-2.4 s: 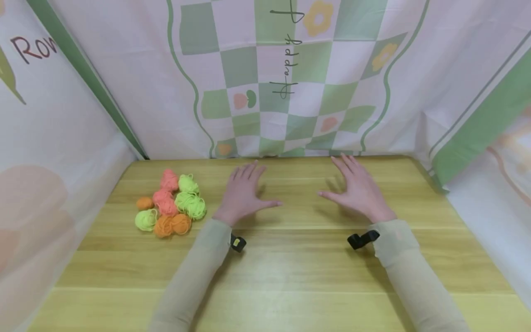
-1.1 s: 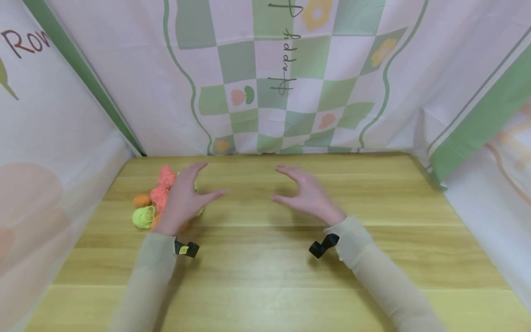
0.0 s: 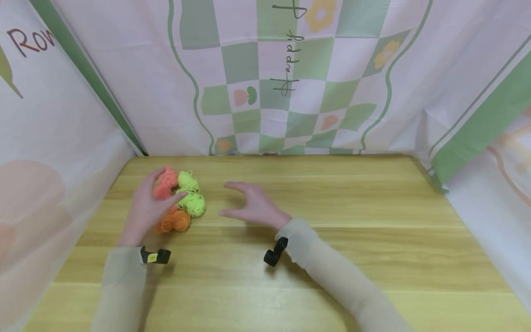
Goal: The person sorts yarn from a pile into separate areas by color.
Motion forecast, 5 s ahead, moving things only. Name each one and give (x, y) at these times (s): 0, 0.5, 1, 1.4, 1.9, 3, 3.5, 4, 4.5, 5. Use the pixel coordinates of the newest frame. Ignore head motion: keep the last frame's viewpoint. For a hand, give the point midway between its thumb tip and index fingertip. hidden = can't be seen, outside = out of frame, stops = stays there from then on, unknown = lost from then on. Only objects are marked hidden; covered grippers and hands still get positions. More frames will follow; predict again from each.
large neon green yarn bundle: (192, 203) (192, 203) (192, 203) (190, 201) (190, 200) (197, 200) (210, 192) (223, 186) (236, 182) (254, 178)
left hand: (187, 179) (167, 190) (160, 199) (158, 207) (160, 211) stops
right hand: (234, 199) (217, 200) (207, 201) (205, 202) (205, 201) (215, 200) (228, 193) (241, 187) (254, 184) (272, 180)

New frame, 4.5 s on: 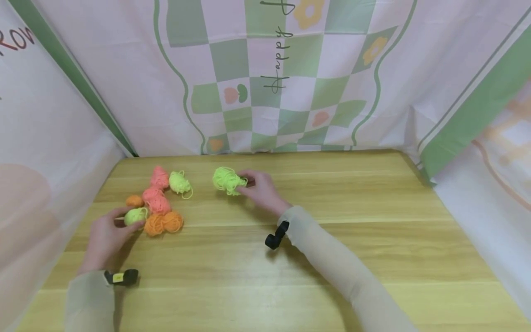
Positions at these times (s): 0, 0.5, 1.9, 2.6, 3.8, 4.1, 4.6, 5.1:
large neon green yarn bundle: (228, 181) (246, 176) (309, 167) (339, 169) (355, 175) stops
small round green yarn ball: (135, 217) (135, 217) (134, 216) (134, 216) (134, 216) (134, 214) (133, 208) (137, 200)
left hand: (151, 215) (151, 215) (149, 214) (150, 214) (149, 214) (149, 212) (149, 207) (151, 200)
right hand: (247, 182) (265, 178) (327, 170) (357, 173) (373, 177) stops

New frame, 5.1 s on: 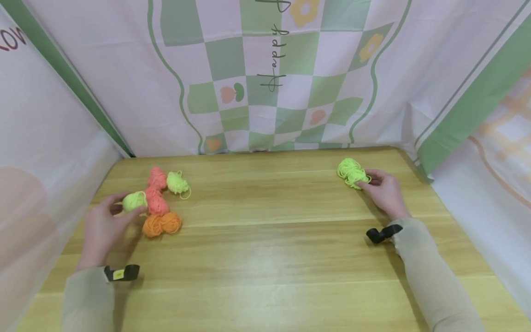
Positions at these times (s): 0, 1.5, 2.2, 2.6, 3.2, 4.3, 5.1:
small round green yarn ball: (134, 201) (154, 185) (173, 180) (191, 179) (220, 181) (273, 182) (304, 181)
left hand: (149, 200) (168, 185) (188, 180) (204, 179) (234, 180) (286, 182) (317, 182)

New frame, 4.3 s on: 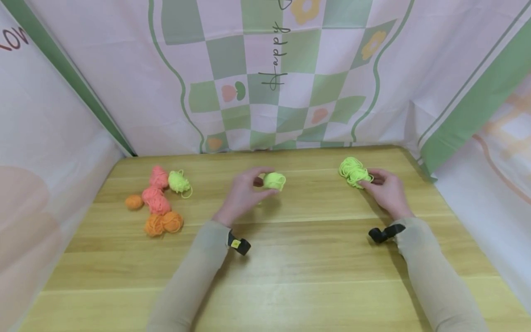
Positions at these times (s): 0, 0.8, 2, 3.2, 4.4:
small round green yarn ball: (275, 181) (306, 181) (342, 162) (337, 182) (336, 179)
left hand: (287, 181) (319, 181) (355, 161) (349, 183) (341, 173)

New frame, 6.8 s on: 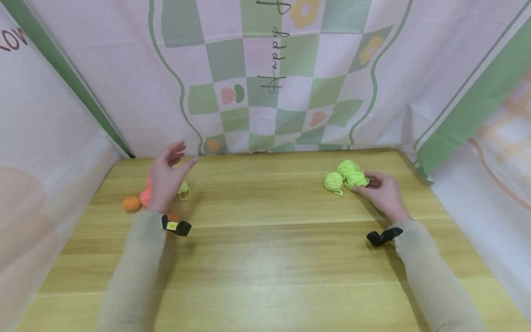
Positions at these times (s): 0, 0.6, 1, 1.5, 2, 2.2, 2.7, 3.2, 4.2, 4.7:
oval green yarn ball: (183, 188) (183, 188) (183, 188) (180, 185) (186, 185) (190, 187) (194, 186) (195, 185) (200, 177) (207, 177)
left hand: (203, 149) (186, 164) (186, 173) (188, 177) (195, 185) (197, 186) (204, 186) (206, 186) (211, 178) (218, 178)

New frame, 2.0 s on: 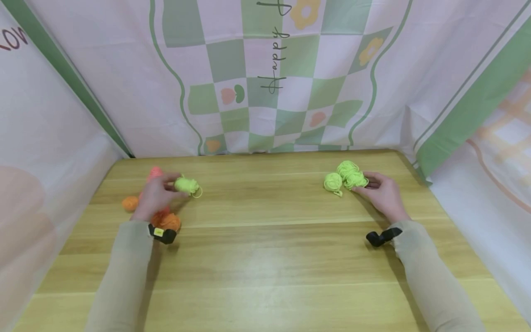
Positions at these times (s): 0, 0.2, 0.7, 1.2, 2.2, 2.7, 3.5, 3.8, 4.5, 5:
oval green yarn ball: (187, 185) (191, 187) (195, 186) (196, 185) (201, 178) (208, 177) (227, 180) (236, 182) (258, 189) (274, 194)
left hand: (195, 185) (197, 186) (204, 186) (206, 186) (211, 178) (218, 178) (238, 182) (247, 184) (268, 190) (284, 197)

